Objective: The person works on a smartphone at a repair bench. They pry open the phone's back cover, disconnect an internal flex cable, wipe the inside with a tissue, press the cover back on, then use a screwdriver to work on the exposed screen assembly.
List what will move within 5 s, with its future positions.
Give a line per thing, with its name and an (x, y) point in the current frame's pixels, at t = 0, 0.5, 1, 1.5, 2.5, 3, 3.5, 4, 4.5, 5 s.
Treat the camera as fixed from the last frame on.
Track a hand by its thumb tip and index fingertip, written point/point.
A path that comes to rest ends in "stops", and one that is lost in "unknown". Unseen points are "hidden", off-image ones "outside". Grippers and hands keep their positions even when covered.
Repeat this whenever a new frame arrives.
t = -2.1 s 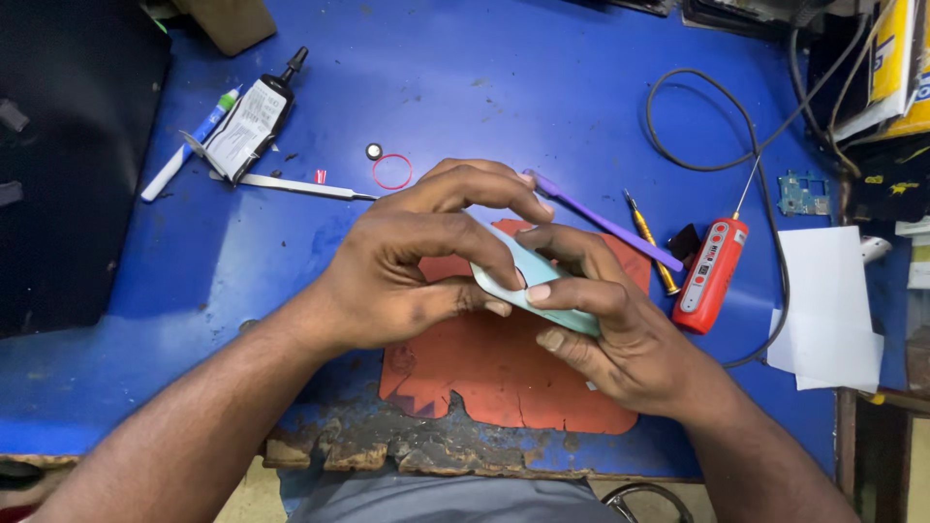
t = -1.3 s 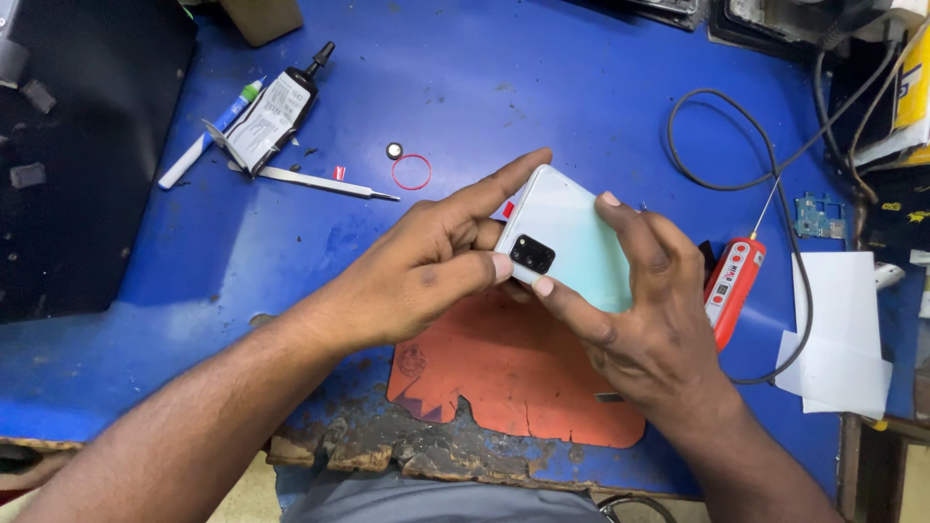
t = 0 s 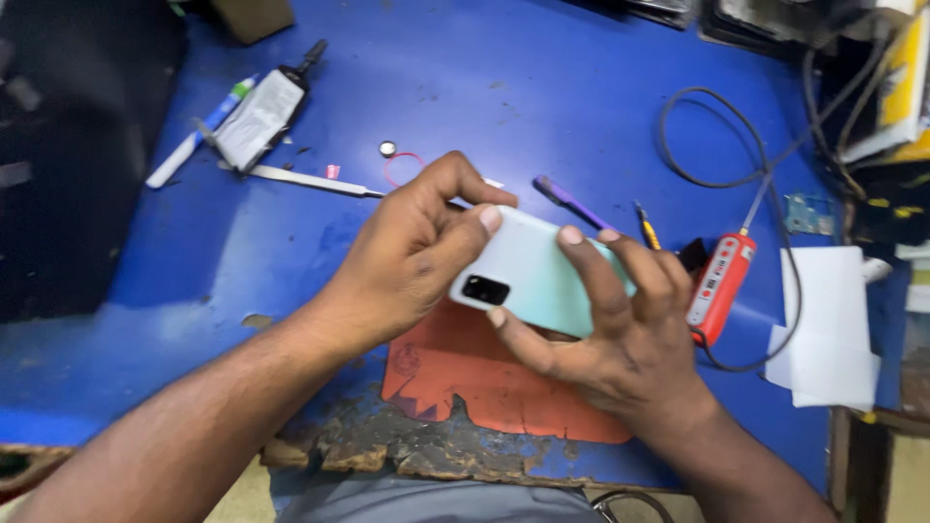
mint green smartphone: (538, 273) (523, 306) (533, 295) (555, 265) (546, 315) (515, 273) (519, 271) (514, 281) stops
left hand: (492, 216)/(499, 215) (503, 244)/(476, 254) (490, 226)/(516, 244) (486, 274)/(530, 177) (518, 314)/(539, 256) (495, 262)/(504, 224) (492, 257)/(504, 214) (494, 262)/(506, 227) stops
right hand: (523, 318)/(496, 313) (509, 337)/(479, 346) (523, 339)/(499, 342) (550, 308)/(514, 306) (600, 357)/(587, 289) (566, 330)/(560, 243) (565, 314)/(555, 268) (554, 328)/(567, 246) (552, 330)/(557, 255) (546, 326)/(557, 244)

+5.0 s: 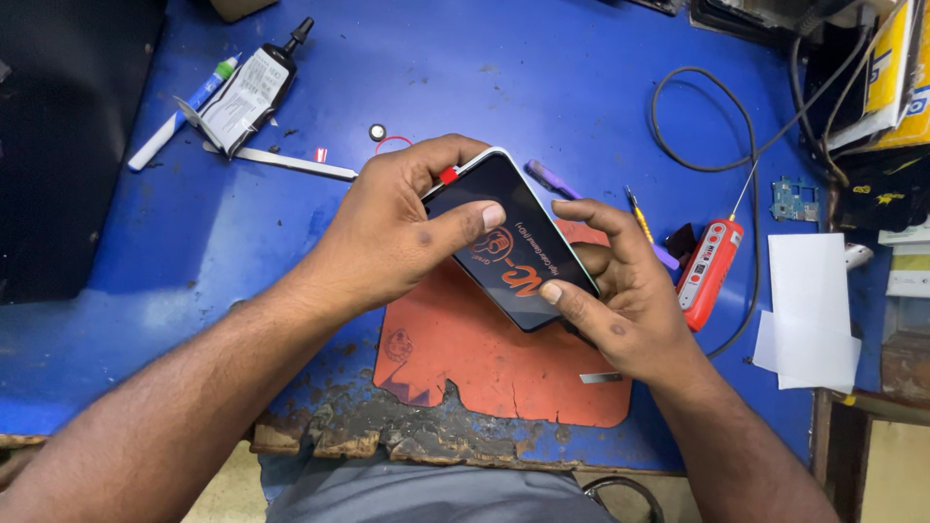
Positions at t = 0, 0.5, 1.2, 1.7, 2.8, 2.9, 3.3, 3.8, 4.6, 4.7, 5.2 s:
mint green smartphone: (511, 240) (517, 225) (489, 182) (503, 195) (468, 158) (469, 157) (472, 160) (386, 98) (464, 152) (466, 154) (473, 163)
left hand: (496, 215)/(507, 180) (515, 225)/(522, 203) (491, 196)/(499, 178) (508, 204)/(515, 193) (503, 205)/(500, 177) (502, 208)/(500, 178) (510, 212)/(508, 189) (439, 121)/(428, 91) (490, 184)/(484, 145) (491, 189)/(483, 147) (501, 201)/(501, 174)
right hand: (548, 291)/(560, 208) (559, 278)/(576, 192) (586, 242)/(561, 210) (567, 261)/(557, 240) (558, 269)/(551, 257) (557, 269)/(554, 263) (559, 266)/(555, 261) (576, 250)/(558, 244) (566, 264)/(580, 242) (565, 263)/(580, 241) (564, 269)/(586, 255)

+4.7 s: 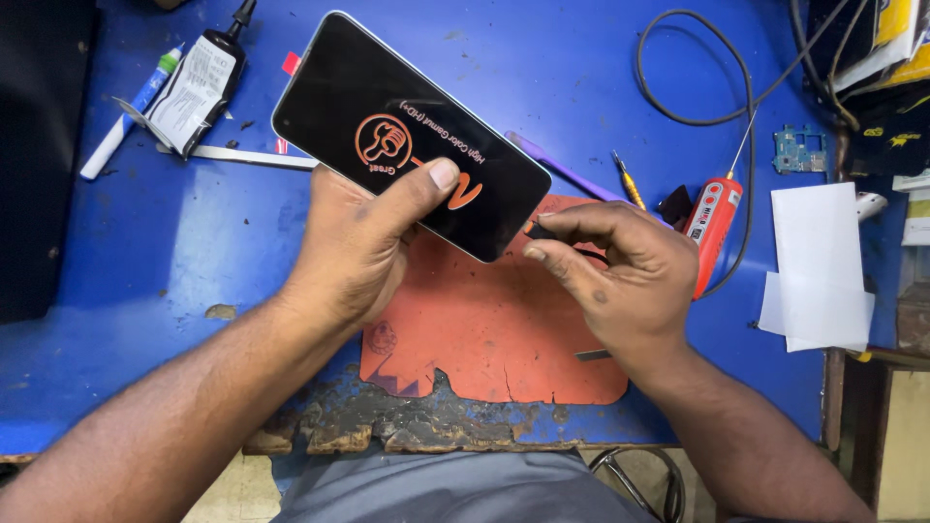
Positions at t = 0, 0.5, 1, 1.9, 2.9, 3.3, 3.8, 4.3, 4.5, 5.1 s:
mint green smartphone: (411, 137) (420, 146) (399, 129) (466, 205) (475, 208) (475, 209) (465, 234) (475, 231) (494, 232) (480, 234)
left hand: (442, 173)/(431, 127) (454, 186)/(453, 155) (442, 179)/(428, 132) (498, 251)/(504, 219) (442, 188)/(458, 154) (445, 191)/(464, 159) (449, 200)/(457, 170) (448, 205)/(461, 158) (459, 219)/(471, 181) (456, 243)/(466, 218)
right hand: (536, 245)/(550, 220) (536, 251)/(557, 235) (541, 248)/(537, 227) (551, 270)/(533, 236) (534, 256)/(524, 224) (542, 261)/(533, 236) (518, 277)/(500, 232) (526, 273)/(512, 227) (544, 271)/(543, 236) (544, 272)/(536, 237)

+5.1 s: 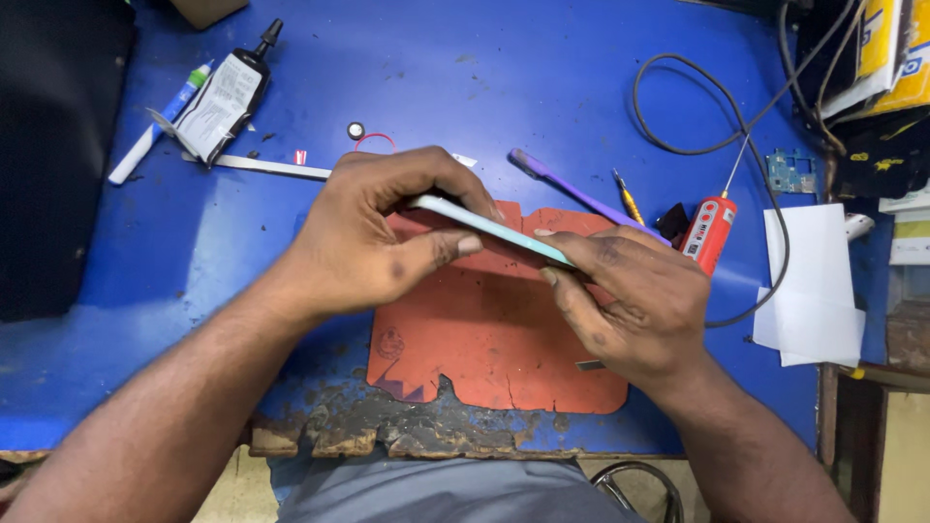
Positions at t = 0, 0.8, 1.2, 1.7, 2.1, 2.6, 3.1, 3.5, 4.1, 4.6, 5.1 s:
left hand: (472, 240)/(483, 216) (472, 246)/(498, 218) (469, 256)/(498, 231) (471, 245)/(495, 219) (482, 236)/(498, 201) (477, 216)/(493, 192) (479, 217)/(493, 193) (484, 224)/(491, 200) (494, 233)/(504, 207) (475, 209)/(478, 182) (433, 152)/(448, 143)
right hand: (553, 270)/(546, 236) (562, 265)/(574, 241) (568, 265)/(579, 242) (556, 264)/(559, 230) (558, 258)/(555, 224) (557, 241)/(551, 208) (552, 245)/(548, 200) (513, 292)/(545, 190) (502, 298)/(535, 201) (513, 301)/(552, 180) (522, 310)/(565, 205)

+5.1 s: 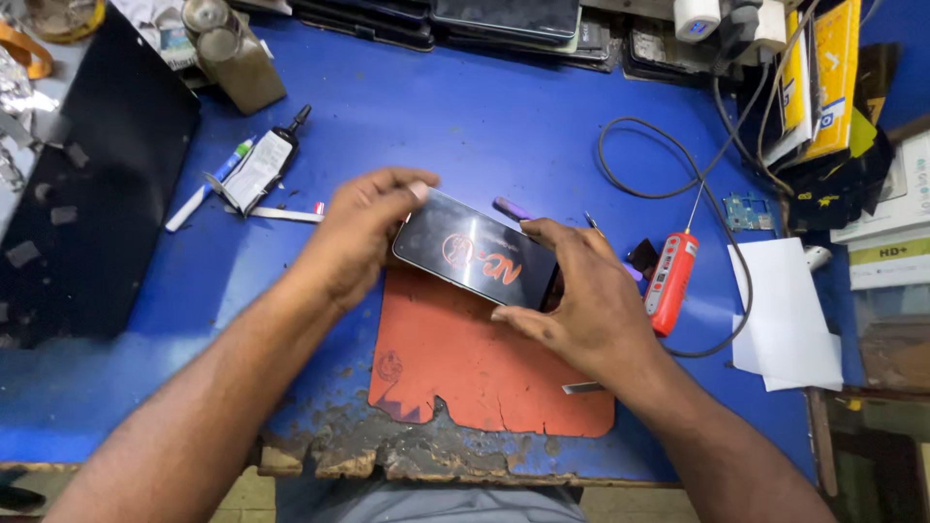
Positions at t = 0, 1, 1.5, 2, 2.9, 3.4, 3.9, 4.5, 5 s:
mint green smartphone: (475, 251) (458, 274) (458, 274) (454, 269) (459, 273) (473, 289) (476, 269) (475, 252) (474, 249)
left hand: (423, 190)/(437, 184) (332, 117)/(341, 90) (398, 246)/(405, 210) (406, 282)/(419, 221) (405, 288)/(423, 207) (407, 295)/(419, 246) (399, 275)/(430, 242) (400, 240)/(428, 218) (400, 232)/(426, 215)
right hand: (503, 321)/(533, 226) (506, 302)/(523, 232) (529, 247)/(530, 233) (509, 310)/(503, 243) (498, 289)/(502, 231) (502, 292)/(497, 275) (512, 273)/(511, 248) (548, 262)/(549, 240) (540, 262)/(543, 244)

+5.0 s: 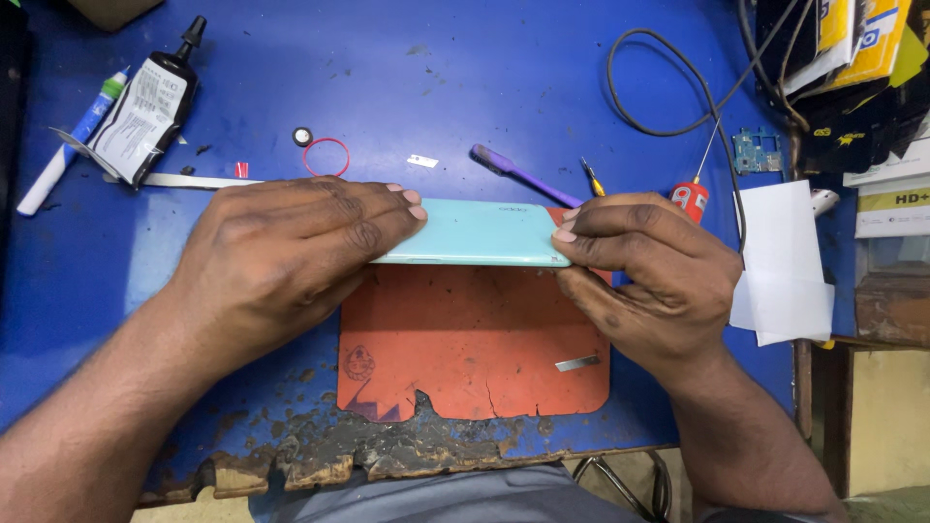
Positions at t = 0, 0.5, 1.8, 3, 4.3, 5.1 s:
mint green smartphone: (468, 234) (473, 236) (455, 229) (511, 174) (460, 229) (447, 242)
left hand: (376, 232)/(411, 212) (367, 256)/(410, 218) (396, 229)/(410, 181) (274, 99)/(350, 92) (399, 214)/(409, 181) (400, 215)/(414, 213)
right hand: (557, 257)/(566, 240) (552, 252)/(571, 237) (507, 265)/(494, 229) (554, 212)/(548, 177) (504, 277)/(503, 198) (495, 288)/(494, 202)

